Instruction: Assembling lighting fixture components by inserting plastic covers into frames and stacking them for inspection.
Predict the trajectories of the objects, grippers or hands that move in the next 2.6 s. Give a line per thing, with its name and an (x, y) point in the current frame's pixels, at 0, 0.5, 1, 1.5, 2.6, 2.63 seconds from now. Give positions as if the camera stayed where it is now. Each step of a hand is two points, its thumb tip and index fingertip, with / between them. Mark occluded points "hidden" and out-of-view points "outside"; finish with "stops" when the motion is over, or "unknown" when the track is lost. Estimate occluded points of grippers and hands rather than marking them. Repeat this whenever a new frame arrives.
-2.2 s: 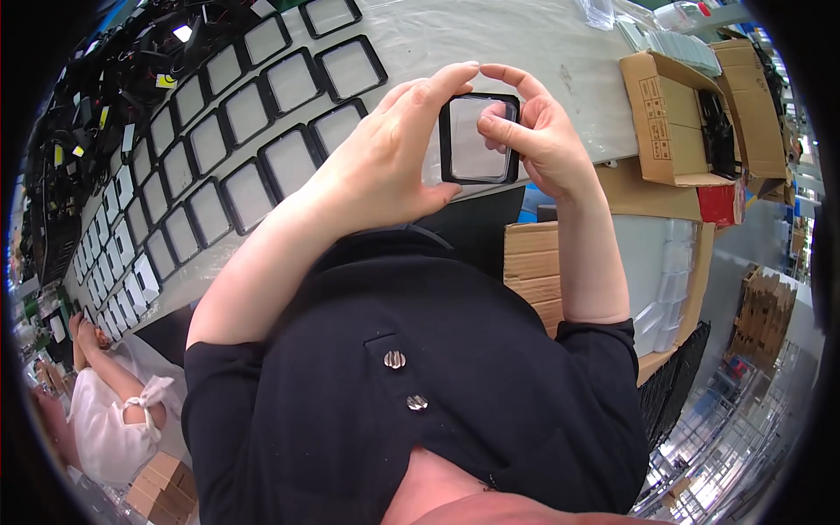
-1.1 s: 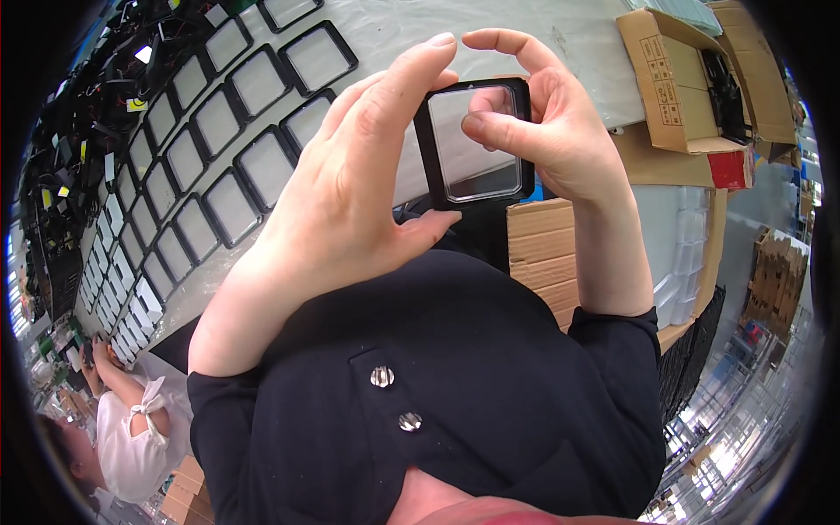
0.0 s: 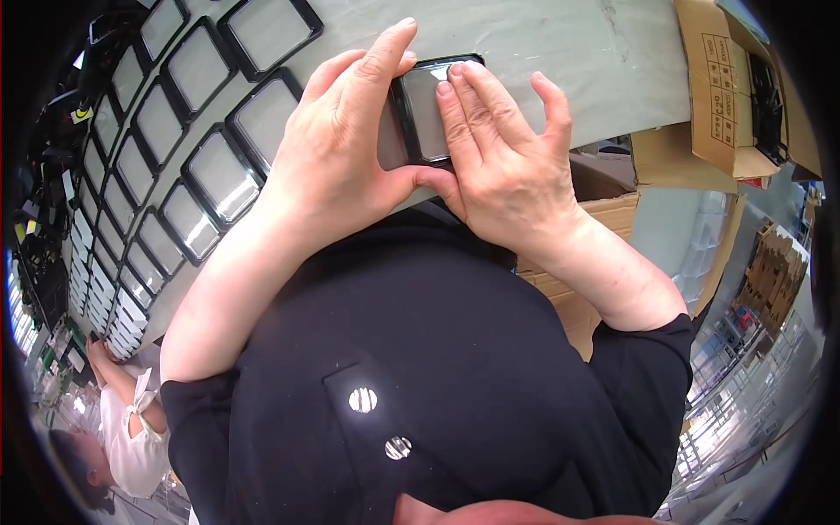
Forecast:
black rectangular frame: (440, 110) (465, 170) (442, 248) (357, 207) hidden hidden
clear plastic cover: (440, 110) (465, 170) (442, 248) (357, 207) hidden hidden
left hand: (431, 174)/(419, 22) (428, 243)/outside unknown
right hand: (423, 171)/(453, 98) (594, 281)/(624, 108) (633, 318)/(665, 167) (439, 177)/(444, 112) outside outside

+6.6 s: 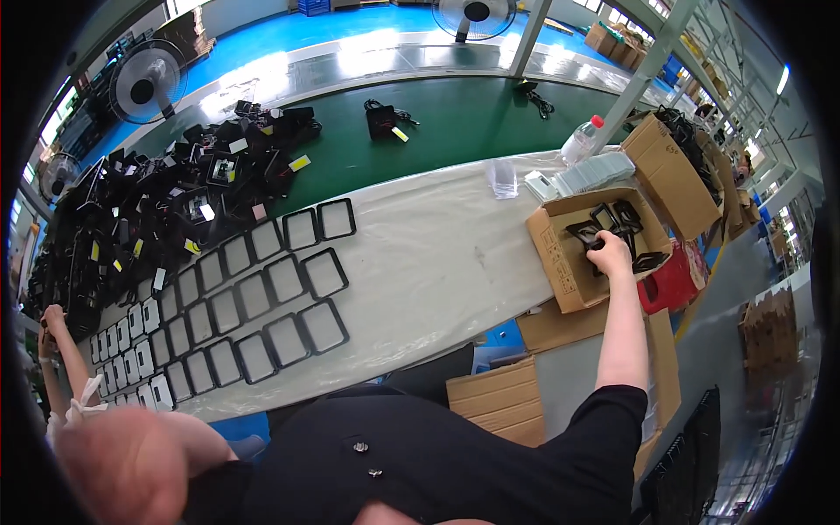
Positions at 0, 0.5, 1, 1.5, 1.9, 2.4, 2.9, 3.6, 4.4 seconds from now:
bunch of black frames: (597, 234) (482, 244) (493, 246) stops
black rectangular frame: hidden hidden (465, 259) (434, 253) (402, 317) (397, 304) (368, 331) (384, 318) (382, 308)
clear plastic cover: hidden hidden hidden (506, 176) (466, 242) (403, 299) (356, 328) (379, 318) (381, 309)
right hand: (591, 251)/(597, 240) (503, 265)/(488, 246) (515, 200)/(519, 177) (516, 176)/(517, 169) (488, 254)/(488, 248) (430, 315)/(427, 304) (388, 321)/(402, 272) (394, 311)/(418, 264) (417, 319)/(416, 295)

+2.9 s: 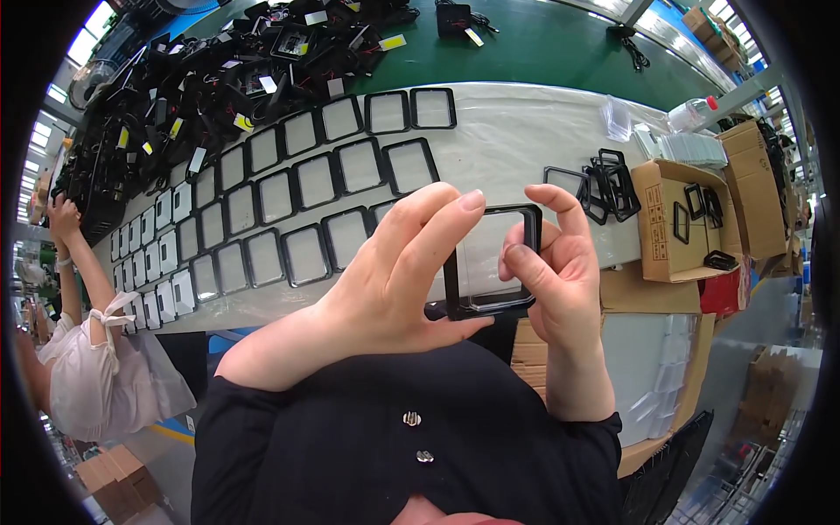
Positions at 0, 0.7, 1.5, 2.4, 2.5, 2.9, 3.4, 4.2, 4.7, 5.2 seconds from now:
black rectangular frame: (492, 261) (493, 241) (479, 225) (477, 101) (480, 99) stops
clear plastic cover: (492, 259) (494, 241) (479, 225) (477, 101) (481, 100) stops
black rectangular frame: (564, 186) (564, 186) (564, 186) (564, 186) (564, 186) (559, 196) (545, 195) (498, 191) (541, 265) (530, 290)
clear plastic cover: hidden hidden hidden hidden hidden (608, 112) (603, 175) (501, 185) (521, 252) (530, 275)
left hand: (472, 308)/(483, 194) (487, 284)/(484, 178) (464, 259)/(476, 207) (474, 121)/(464, 88) (483, 118)/(475, 81) (532, 224)/(530, 199) (507, 241)/(550, 213) (505, 232)/(474, 139) (498, 320)/(500, 199) (499, 327)/(509, 198)
right hand: (509, 248)/(529, 188) (497, 233)/(533, 182) (516, 247)/(517, 217) (664, 188)/(667, 172) (633, 148)/(635, 138) (604, 119)/(616, 117) (606, 202)/(612, 183) (520, 220)/(517, 195) (529, 241)/(562, 166) (534, 257)/(576, 172)

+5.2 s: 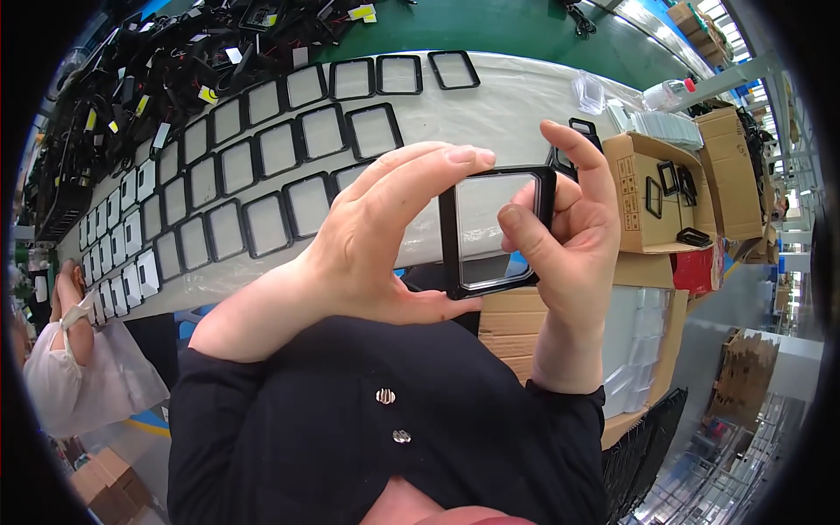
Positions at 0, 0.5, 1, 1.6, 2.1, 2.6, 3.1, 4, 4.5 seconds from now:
black rectangular frame: (496, 231) (474, 193) (500, 218) (473, 194) (463, 200) (461, 200) (449, 145) (424, 119) (424, 119)
clear plastic cover: (496, 231) (473, 194) (497, 224) (472, 195) (462, 201) (461, 200) (448, 145) (424, 119) (424, 119)
clear plastic cover: hidden hidden hidden hidden hidden hidden hidden (610, 78) (621, 157)
left hand: (465, 290)/(471, 140) (447, 237)/(460, 139) (463, 280)/(482, 146) (454, 230)/(463, 145) (448, 230)/(453, 180) (447, 229)/(455, 179) (438, 171)/(443, 128) (536, 179)/(558, 147) (591, 191)/(586, 178)
right hand: (500, 212)/(545, 128) (477, 177)/(502, 133) (500, 216)/(530, 152) (464, 225)/(484, 177) (451, 230)/(458, 202) (458, 220)/(467, 193) (536, 188)/(537, 166) (607, 89)/(621, 85) (624, 176)/(629, 162)

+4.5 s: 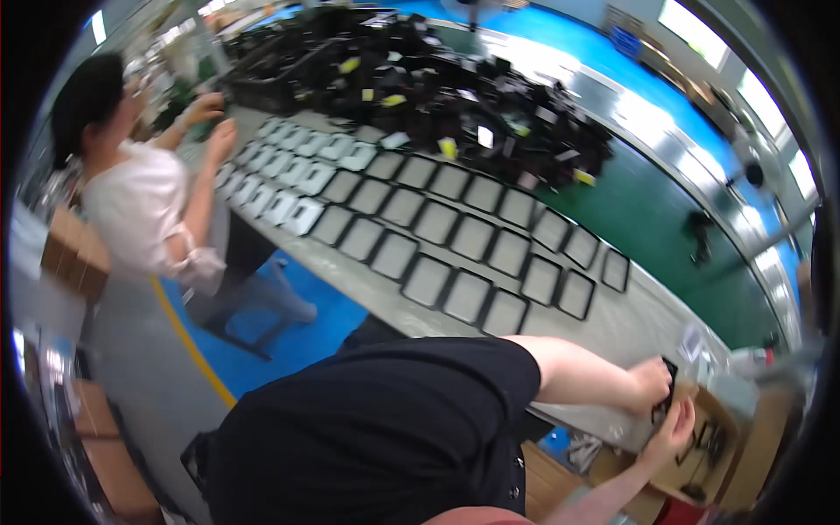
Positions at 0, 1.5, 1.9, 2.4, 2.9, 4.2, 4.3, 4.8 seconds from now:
black rectangular frame: (664, 387) (593, 385) (576, 362) (560, 352) (547, 330) (558, 320) stops
clear plastic cover: (684, 391) (593, 385) (576, 362) (560, 352) (547, 330) (558, 320) stops
black rectangular frame: hidden hidden hidden hidden hidden (663, 361) (660, 363) (618, 383)
clear plastic cover: hidden hidden hidden hidden (685, 328) (673, 372) (654, 368) (603, 385)
right hand: (677, 407)/(686, 398) (591, 389)/(622, 361) (570, 376)/(612, 356) (544, 374)/(556, 364) (680, 325)/(693, 334) (676, 378)/(682, 373) (646, 388)/(655, 383) (610, 392)/(631, 355)

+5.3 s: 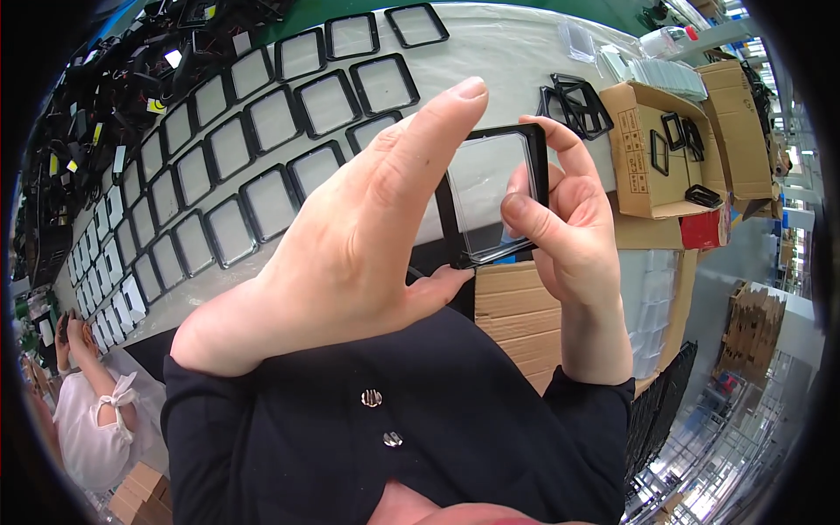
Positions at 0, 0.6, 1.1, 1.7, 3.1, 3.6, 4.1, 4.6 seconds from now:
black rectangular frame: (492, 196) (504, 207) (475, 183) (477, 177) (491, 20) (461, 21) stops
clear plastic cover: (492, 196) (504, 207) (475, 183) (477, 177) (491, 20) (461, 21) stops
black rectangular frame: hidden hidden (559, 119) (559, 119) (559, 119) (559, 119) (563, 117) (503, 128)
clear plastic cover: hidden hidden hidden hidden hidden hidden (584, 36) (577, 147)
left hand: (453, 264)/(469, 70) (464, 269)/(488, 104) (453, 213)/(466, 134) (462, 209)/(470, 164) (484, 42)/(475, 4) (521, 86)/(525, 47) (554, 118)/(549, 103) (466, 135)/(473, 116)
right hand: (507, 203)/(522, 120) (515, 210)/(532, 143) (476, 227)/(490, 180) (477, 212)/(487, 179) (539, 230)/(549, 206) (576, 51)/(588, 41) (586, 42)/(597, 33) (573, 172)/(580, 147)

